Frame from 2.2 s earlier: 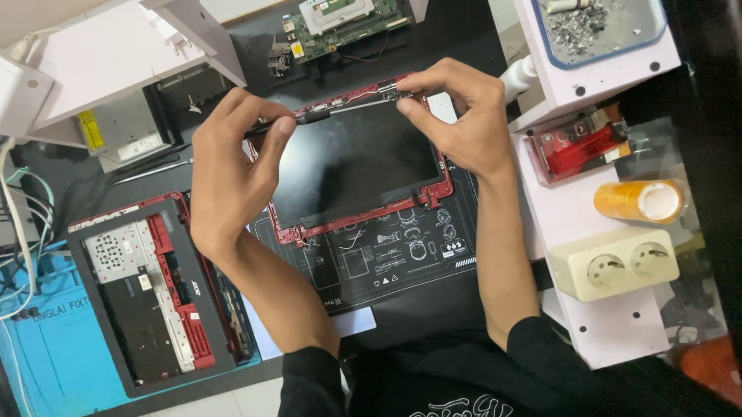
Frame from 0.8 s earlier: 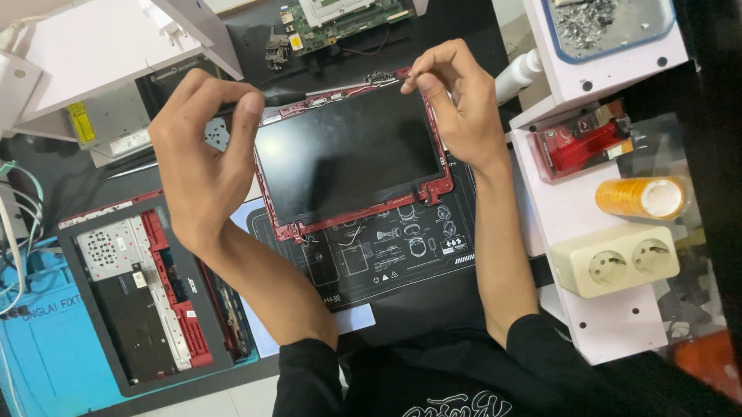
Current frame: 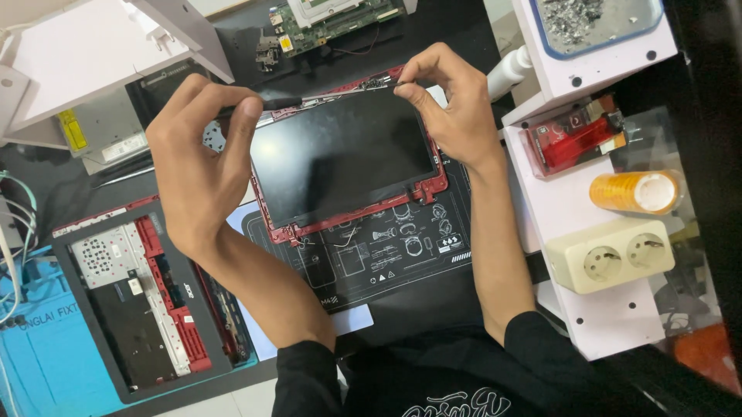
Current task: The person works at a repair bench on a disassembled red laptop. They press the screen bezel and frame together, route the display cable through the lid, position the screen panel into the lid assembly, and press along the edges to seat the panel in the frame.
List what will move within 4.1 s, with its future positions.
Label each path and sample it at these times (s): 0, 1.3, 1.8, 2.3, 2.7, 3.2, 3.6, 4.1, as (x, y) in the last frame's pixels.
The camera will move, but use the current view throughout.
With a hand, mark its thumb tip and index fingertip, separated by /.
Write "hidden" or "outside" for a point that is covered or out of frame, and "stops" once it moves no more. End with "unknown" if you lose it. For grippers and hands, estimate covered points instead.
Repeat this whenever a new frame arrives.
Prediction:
black-handled screwdriver: (301, 100) (393, 117) (452, 141) (454, 141) (454, 146) (461, 163) hidden hidden
left hand: (253, 105)/(248, 104) (386, 93)/(373, 92) (474, 116)/(457, 106) (466, 112)/(450, 105) (470, 114)/(454, 108) (463, 135)/(464, 123) (461, 155)/(465, 133) (433, 172)/(454, 136)
right hand: (397, 88)/(410, 78) (423, 175)/(444, 139) (436, 171)/(451, 150) (434, 173)/(450, 152) stops

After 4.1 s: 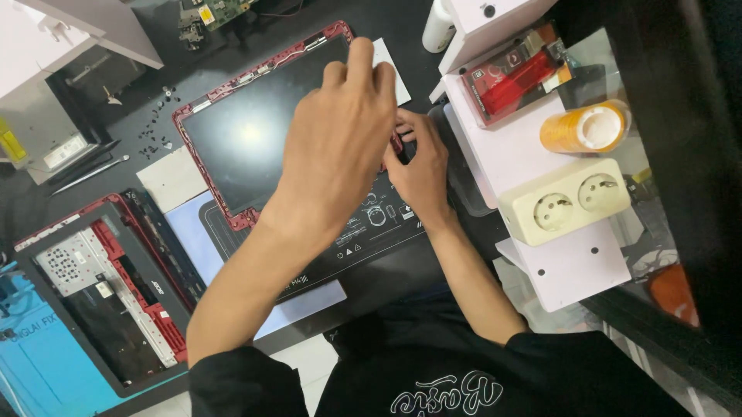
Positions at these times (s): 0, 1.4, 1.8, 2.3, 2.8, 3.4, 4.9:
left hand: (359, 133)/(372, 91) (399, 105)/(394, 100) (385, 109)/(386, 101) (396, 113)/(393, 107) (395, 106)/(386, 102) (399, 101)/(393, 88) (209, 268)/(207, 272)
right hand: (384, 139)/(393, 113) (379, 149)/(400, 120) (381, 146)/(400, 117) (379, 146)/(398, 112) (382, 143)/(399, 115) (381, 142)/(402, 106) (378, 144)/(379, 128)

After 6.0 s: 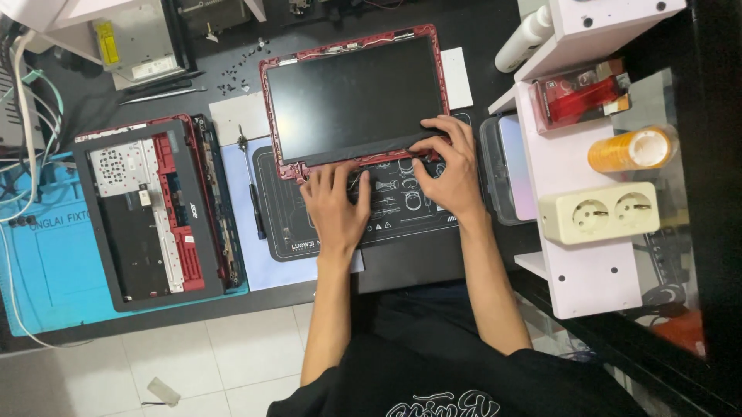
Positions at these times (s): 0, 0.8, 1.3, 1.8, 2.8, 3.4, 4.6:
left hand: (365, 175)/(355, 168) (361, 172)/(360, 164) (364, 169)/(360, 163) (363, 168)/(359, 162) (360, 170)/(356, 163) (357, 174)/(353, 162) (343, 175)/(337, 162)
right hand: (416, 162)/(415, 151) (424, 165)/(417, 157) (421, 164)/(416, 153) (422, 159)/(416, 151) (441, 146)/(439, 134) (427, 149)/(428, 141) (438, 148)/(436, 135)

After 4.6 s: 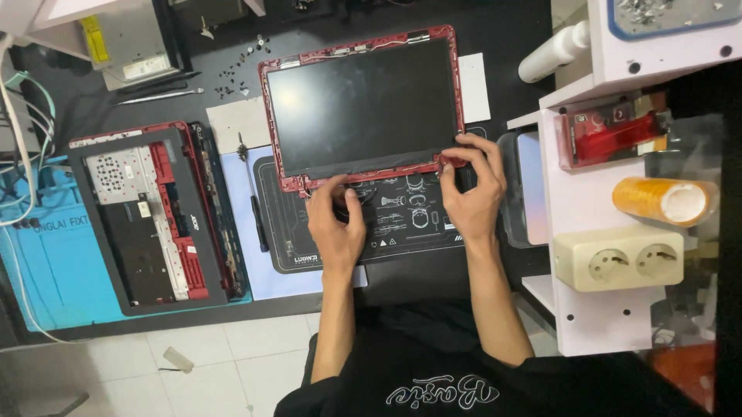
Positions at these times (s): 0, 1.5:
left hand: (349, 193)/(343, 180) (359, 191)/(358, 175)
right hand: (452, 167)/(450, 154) (461, 169)/(467, 149)

